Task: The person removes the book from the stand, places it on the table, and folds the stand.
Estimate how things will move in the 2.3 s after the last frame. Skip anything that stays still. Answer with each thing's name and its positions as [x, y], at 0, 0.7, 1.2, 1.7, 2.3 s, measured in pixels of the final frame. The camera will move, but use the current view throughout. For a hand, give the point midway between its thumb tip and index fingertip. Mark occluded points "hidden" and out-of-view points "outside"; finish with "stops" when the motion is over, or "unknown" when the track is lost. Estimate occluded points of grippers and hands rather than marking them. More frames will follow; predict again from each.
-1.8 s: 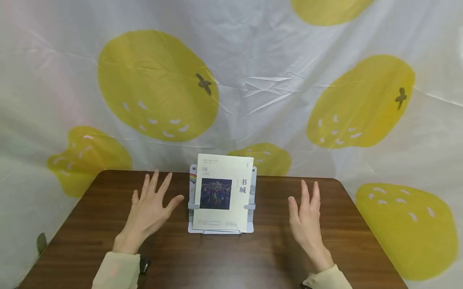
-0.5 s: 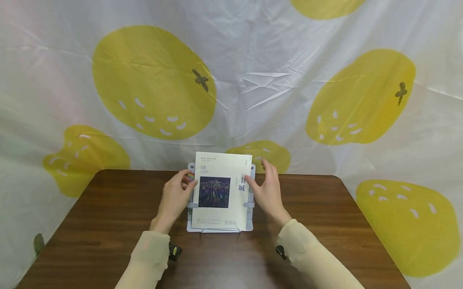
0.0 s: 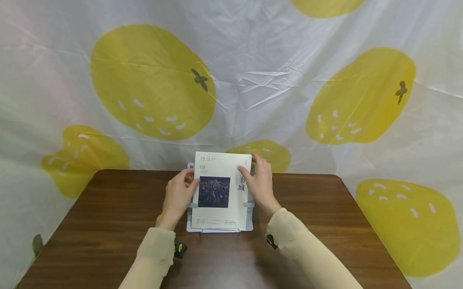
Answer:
white book with dark cover picture: [221, 191] [221, 191] [222, 190] [221, 185] [222, 177]
right hand: [248, 159] [249, 159] [250, 159] [250, 155] [251, 147]

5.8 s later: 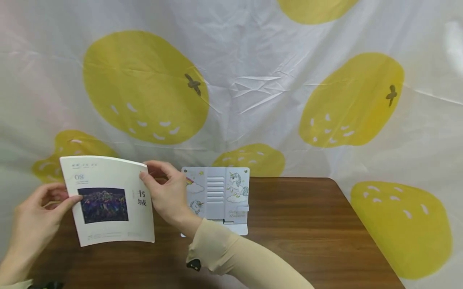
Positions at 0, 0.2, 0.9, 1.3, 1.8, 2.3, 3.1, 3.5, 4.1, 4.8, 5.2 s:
white book with dark cover picture: [111, 201] [106, 206] [104, 215] [104, 214] [109, 212] [112, 209] [115, 220] [117, 227] [114, 237] [111, 242] [112, 243]
left hand: [85, 190] [80, 196] [80, 203] [82, 203] [88, 200] [94, 196] [106, 200] [107, 208] [102, 217] [102, 224] [101, 225]
right hand: [149, 167] [145, 174] [145, 180] [145, 180] [149, 176] [152, 171] [157, 182] [160, 192] [156, 201] [158, 207] [157, 209]

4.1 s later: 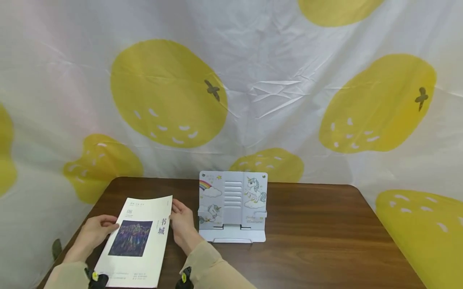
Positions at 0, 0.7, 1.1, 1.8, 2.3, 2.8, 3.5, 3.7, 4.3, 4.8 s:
left hand: [124, 218] [124, 225] [123, 226] [124, 227] [128, 227] [135, 221] [155, 210] [161, 208] [185, 202] [198, 191]
right hand: [175, 204] [176, 210] [176, 212] [173, 218] [175, 227] [183, 227] [208, 211] [216, 208] [240, 196] [261, 180]

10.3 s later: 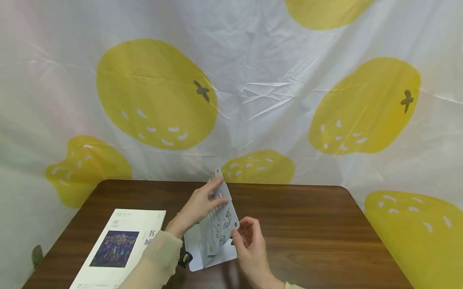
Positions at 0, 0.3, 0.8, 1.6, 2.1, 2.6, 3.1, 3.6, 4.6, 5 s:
folding book stand with unicorn print: [216, 223] [215, 223] [213, 225] [210, 222] [209, 219] [210, 219] [210, 220] [209, 220] [205, 221] [200, 223]
left hand: [229, 186] [229, 190] [229, 195] [229, 215] [227, 222] [224, 226] [225, 228] [225, 229] [215, 225] [204, 223]
right hand: [238, 222] [234, 225] [228, 229] [224, 235] [222, 236] [227, 228] [227, 224] [224, 230] [224, 237] [223, 236]

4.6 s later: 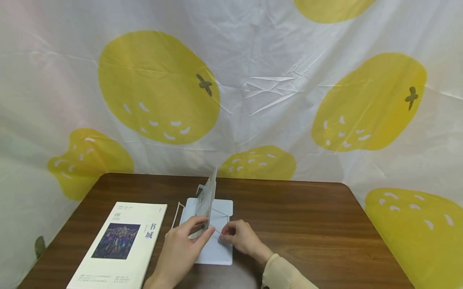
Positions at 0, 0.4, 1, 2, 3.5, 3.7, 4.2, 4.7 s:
folding book stand with unicorn print: [206, 216] [202, 217] [194, 219] [201, 219] [212, 219] [212, 218] [214, 221] [213, 224]
left hand: [217, 219] [205, 218] [194, 216] [204, 218] [236, 235] [228, 234] [196, 227] [180, 222]
right hand: [224, 232] [224, 231] [221, 231] [222, 221] [239, 218] [242, 219] [246, 223] [247, 227]

